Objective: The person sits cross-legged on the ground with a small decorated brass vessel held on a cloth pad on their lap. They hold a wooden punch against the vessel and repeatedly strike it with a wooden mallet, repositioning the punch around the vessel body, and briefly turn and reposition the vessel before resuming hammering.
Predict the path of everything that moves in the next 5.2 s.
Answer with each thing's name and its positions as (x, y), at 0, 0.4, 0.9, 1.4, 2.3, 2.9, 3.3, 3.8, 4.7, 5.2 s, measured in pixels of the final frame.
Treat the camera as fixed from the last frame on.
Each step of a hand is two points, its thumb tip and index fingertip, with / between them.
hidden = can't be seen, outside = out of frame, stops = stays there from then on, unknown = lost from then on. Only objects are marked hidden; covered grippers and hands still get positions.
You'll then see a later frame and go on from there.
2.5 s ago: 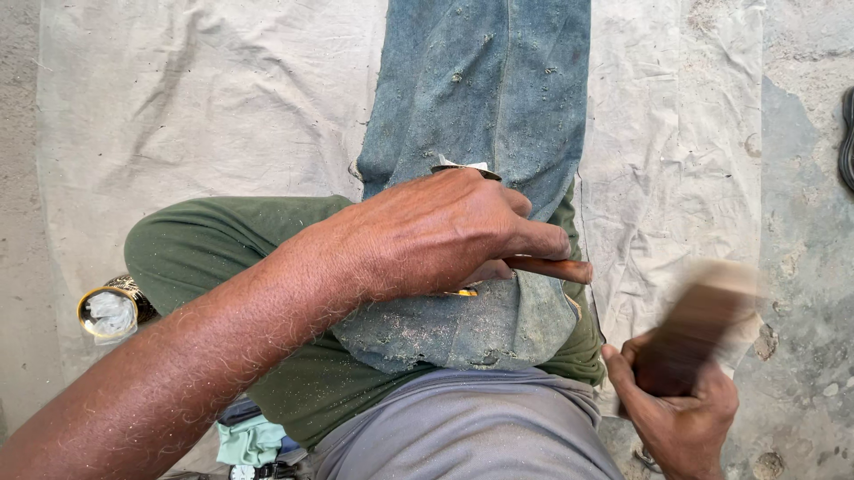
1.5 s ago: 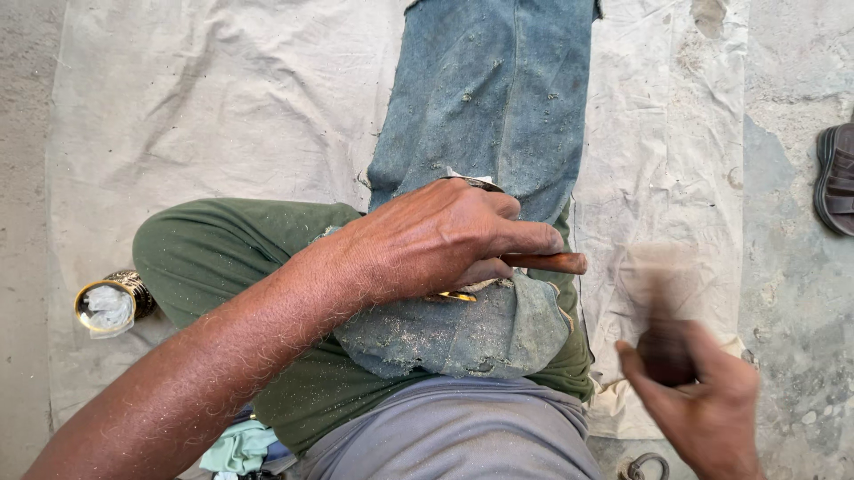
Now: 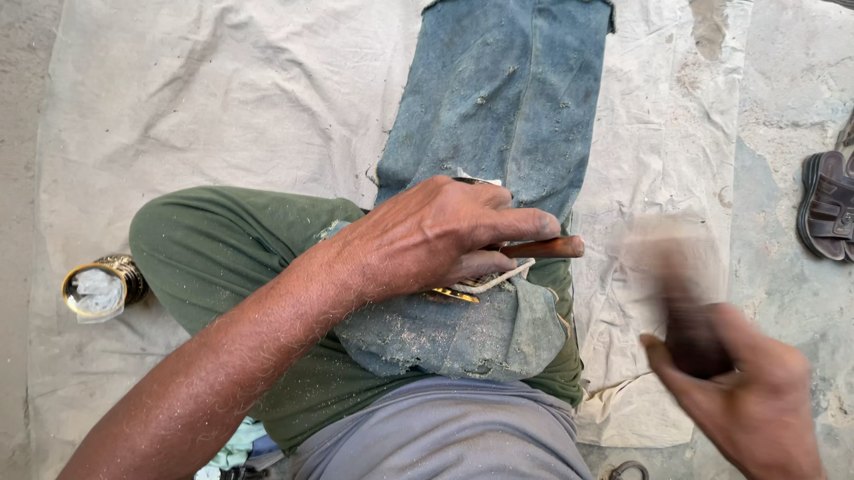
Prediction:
dark wooden mallet stick: (683, 300) (776, 302) (732, 281) (746, 309) (667, 239) (765, 248) (606, 231) (717, 214) (641, 245) (680, 382)
wooden-handled punch: (538, 248) (537, 245) (540, 241) (541, 246) (532, 236) (535, 231) (522, 231) (533, 228) (518, 225) (357, 214)
left hand: (514, 265)/(552, 224) (514, 261)/(551, 220) (521, 266)/(552, 218) (522, 259)/(548, 233) (516, 259)/(552, 226) (511, 256)/(545, 214) (509, 253)/(542, 211) (512, 255)/(546, 204) (505, 253)/(539, 200) (386, 245)/(358, 194)
right hand: (653, 355)/(694, 348) (665, 318)/(691, 311) (630, 321)/(649, 305) (651, 315)/(673, 302) (627, 275)/(653, 256) (662, 259)/(688, 246) (642, 271)/(651, 252) (647, 260)/(668, 243) (677, 308)/(694, 281) (510, 332)/(535, 323)

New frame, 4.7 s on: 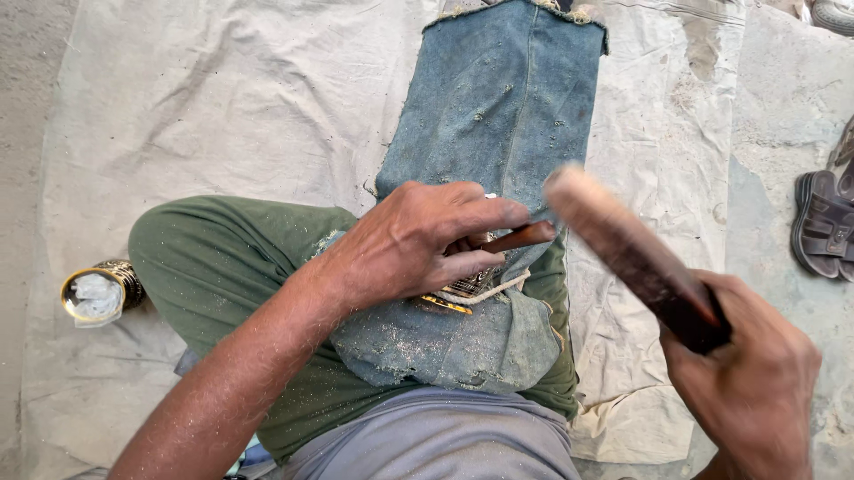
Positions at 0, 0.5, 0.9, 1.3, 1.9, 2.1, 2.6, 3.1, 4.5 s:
dark wooden mallet stick: (635, 260) (673, 398) (627, 245) (591, 225) (578, 240) (600, 219) (645, 197) (591, 220) (558, 239)
wooden-handled punch: (514, 239) (356, 224) (361, 242) (428, 233) (450, 235) (449, 231) (462, 229) (463, 227) (470, 230)
left hand: (501, 266)/(534, 215) (384, 256)/(357, 205) (384, 269)/(361, 221) (437, 259)/(433, 210) (454, 263)/(461, 212) (451, 263)/(460, 205) (457, 258)/(470, 208) (457, 257)/(470, 205) (462, 250)/(477, 207)
right hand: (671, 323)/(687, 297) (505, 344)/(531, 335) (486, 334)/(506, 313) (515, 342)/(539, 308) (567, 325)/(588, 296) (600, 297)/(612, 264) (631, 286)/(639, 239) (624, 281)/(639, 249) (618, 301)/(624, 265)

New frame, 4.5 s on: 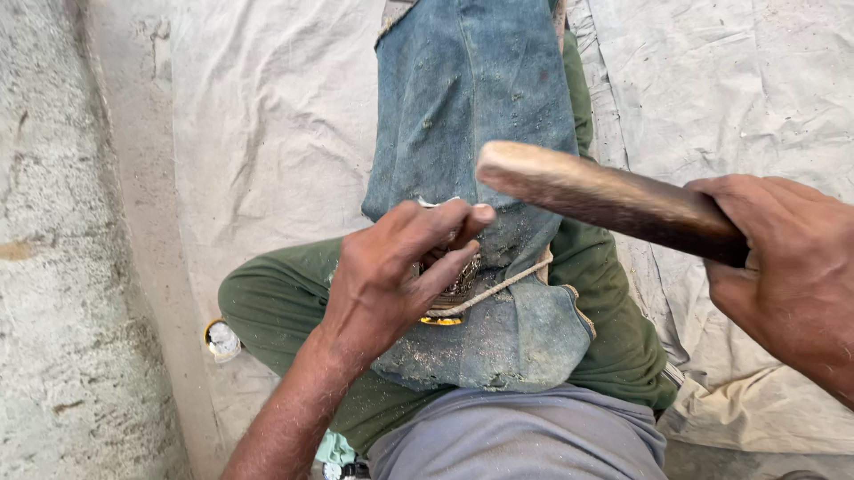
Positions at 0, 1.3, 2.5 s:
dark wooden mallet stick: (614, 200) (620, 81) (597, 165)
wooden-handled punch: (471, 229) (448, 214) (456, 220)
left hand: (472, 250)/(469, 205) (462, 242)/(447, 197) (469, 244)/(456, 205)
right hand: (712, 256)/(708, 212) (702, 176)/(678, 120) (725, 203)/(697, 157)

